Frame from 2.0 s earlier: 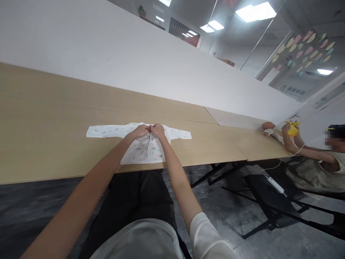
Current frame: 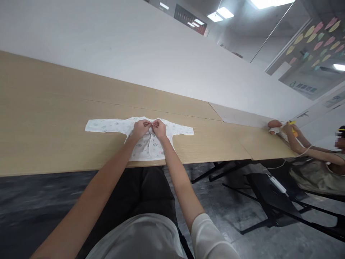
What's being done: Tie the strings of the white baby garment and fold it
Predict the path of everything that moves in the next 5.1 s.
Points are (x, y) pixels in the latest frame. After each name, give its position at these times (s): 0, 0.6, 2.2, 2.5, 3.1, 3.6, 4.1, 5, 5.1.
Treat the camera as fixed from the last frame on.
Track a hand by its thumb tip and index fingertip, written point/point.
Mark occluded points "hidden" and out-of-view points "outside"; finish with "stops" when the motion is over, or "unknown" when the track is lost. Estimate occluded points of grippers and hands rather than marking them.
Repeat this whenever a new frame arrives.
left hand: (151, 125)/(152, 124) (149, 125)/(151, 125) (147, 131)/(152, 131) (152, 132)/(152, 133) (151, 129)/(152, 130) (151, 130)/(151, 130) (150, 131)/(150, 131) (149, 132)/(149, 133) (149, 132)/(148, 134)
right hand: (154, 126)/(152, 125) (153, 126)/(153, 124) (154, 130)/(152, 131) (156, 133)/(153, 127) (155, 131)/(153, 126) stops

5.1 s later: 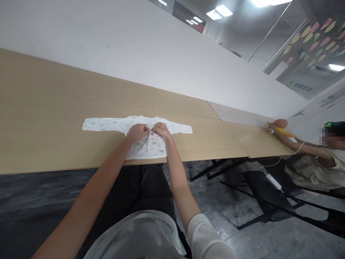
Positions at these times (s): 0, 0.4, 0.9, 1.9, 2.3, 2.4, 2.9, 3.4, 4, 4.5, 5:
left hand: (148, 131)/(147, 132) (147, 128)/(149, 128) (147, 128)/(150, 127) (150, 137)/(148, 139) (150, 136)/(149, 137) (150, 135)/(150, 135) (151, 134)/(150, 136) (150, 135)/(150, 136) (148, 136)/(149, 137) stops
right hand: (152, 131)/(154, 127) (152, 130)/(152, 132) (147, 133)/(151, 134) (151, 135)/(151, 134) (152, 137)/(152, 132) (151, 136)/(152, 131) (151, 136)/(152, 130) (151, 137)/(151, 132) stops

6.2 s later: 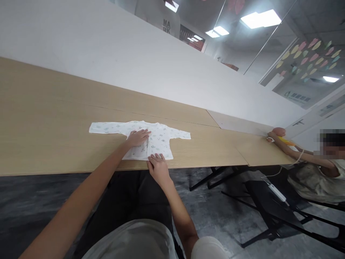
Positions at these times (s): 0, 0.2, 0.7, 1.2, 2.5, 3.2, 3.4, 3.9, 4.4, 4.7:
white patterned baby garment: (148, 141) (148, 141) (148, 140) (146, 141) (145, 142) (146, 131) (146, 139) stops
left hand: (147, 136)/(151, 133) (149, 139)/(151, 133) (150, 139)/(152, 133) (141, 138)/(142, 132) (128, 124)/(126, 123) (118, 130)/(113, 129) (109, 143)/(110, 141) (81, 144)/(84, 139) (92, 141)/(88, 138) (92, 141)/(87, 138)
right hand: (148, 162)/(146, 159) (148, 162)/(145, 159) (138, 166)/(139, 157) (159, 146)/(161, 140) (167, 130)/(168, 130) (176, 131)/(176, 133) (177, 144)/(176, 146) (191, 149)/(189, 146) (182, 137)/(179, 134) (155, 139)/(150, 137)

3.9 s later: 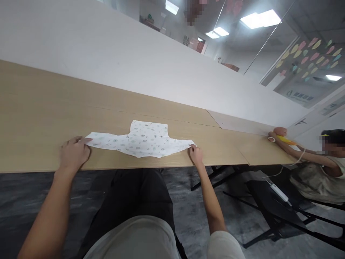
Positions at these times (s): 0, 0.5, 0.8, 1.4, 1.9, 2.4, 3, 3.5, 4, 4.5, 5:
left hand: (87, 143)/(89, 139) (96, 141)/(93, 138) (97, 141)/(92, 138) (97, 142)/(92, 138) (97, 141)/(92, 138) (99, 135)/(93, 126) (134, 148)/(131, 139) (128, 150)/(133, 146) (129, 150)/(135, 146) (129, 149)/(134, 146) (129, 147)/(133, 147)
right hand: (192, 148)/(190, 146) (182, 136)/(180, 134) (156, 139)/(152, 137) (149, 144)/(143, 144) (148, 147)/(142, 142) (139, 142)/(137, 138) (147, 131)/(146, 132) (157, 141)/(155, 136) (159, 142)/(158, 136) (164, 142)/(161, 142) (171, 148)/(166, 148)

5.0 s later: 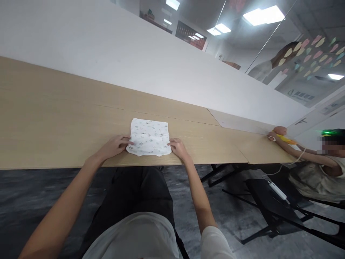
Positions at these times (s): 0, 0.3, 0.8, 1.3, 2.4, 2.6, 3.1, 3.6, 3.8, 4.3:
left hand: (130, 145)/(133, 145) (128, 146)/(132, 145) (131, 127)/(129, 125) (130, 132)/(126, 123) (133, 133)/(129, 127) (132, 133)/(129, 126) (130, 133)/(129, 128) stops
right hand: (171, 146)/(166, 146) (173, 146)/(169, 146) (166, 131)/(166, 130) (167, 136)/(167, 131) (169, 136)/(169, 129) (169, 136)/(167, 131) (168, 135)/(165, 132) (168, 136)/(165, 136) stops

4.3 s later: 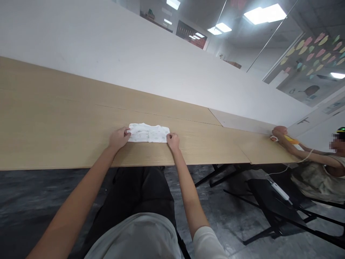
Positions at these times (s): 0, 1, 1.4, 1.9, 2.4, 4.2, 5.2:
white patterned baby garment: (149, 133) (149, 134) (148, 134) (148, 133) (147, 136) (141, 152) (147, 143)
left hand: (129, 134)/(130, 130) (129, 134)/(130, 131) (127, 128)/(128, 126) (134, 124)/(131, 116) (133, 127)/(132, 127) (113, 131)/(105, 131) (148, 134)/(149, 132)
right hand: (169, 136)/(166, 138) (168, 136)/(166, 138) (170, 132)/(168, 130) (165, 128)/(167, 124) (167, 131)/(166, 131) (175, 136)/(182, 137) (155, 133)/(155, 133)

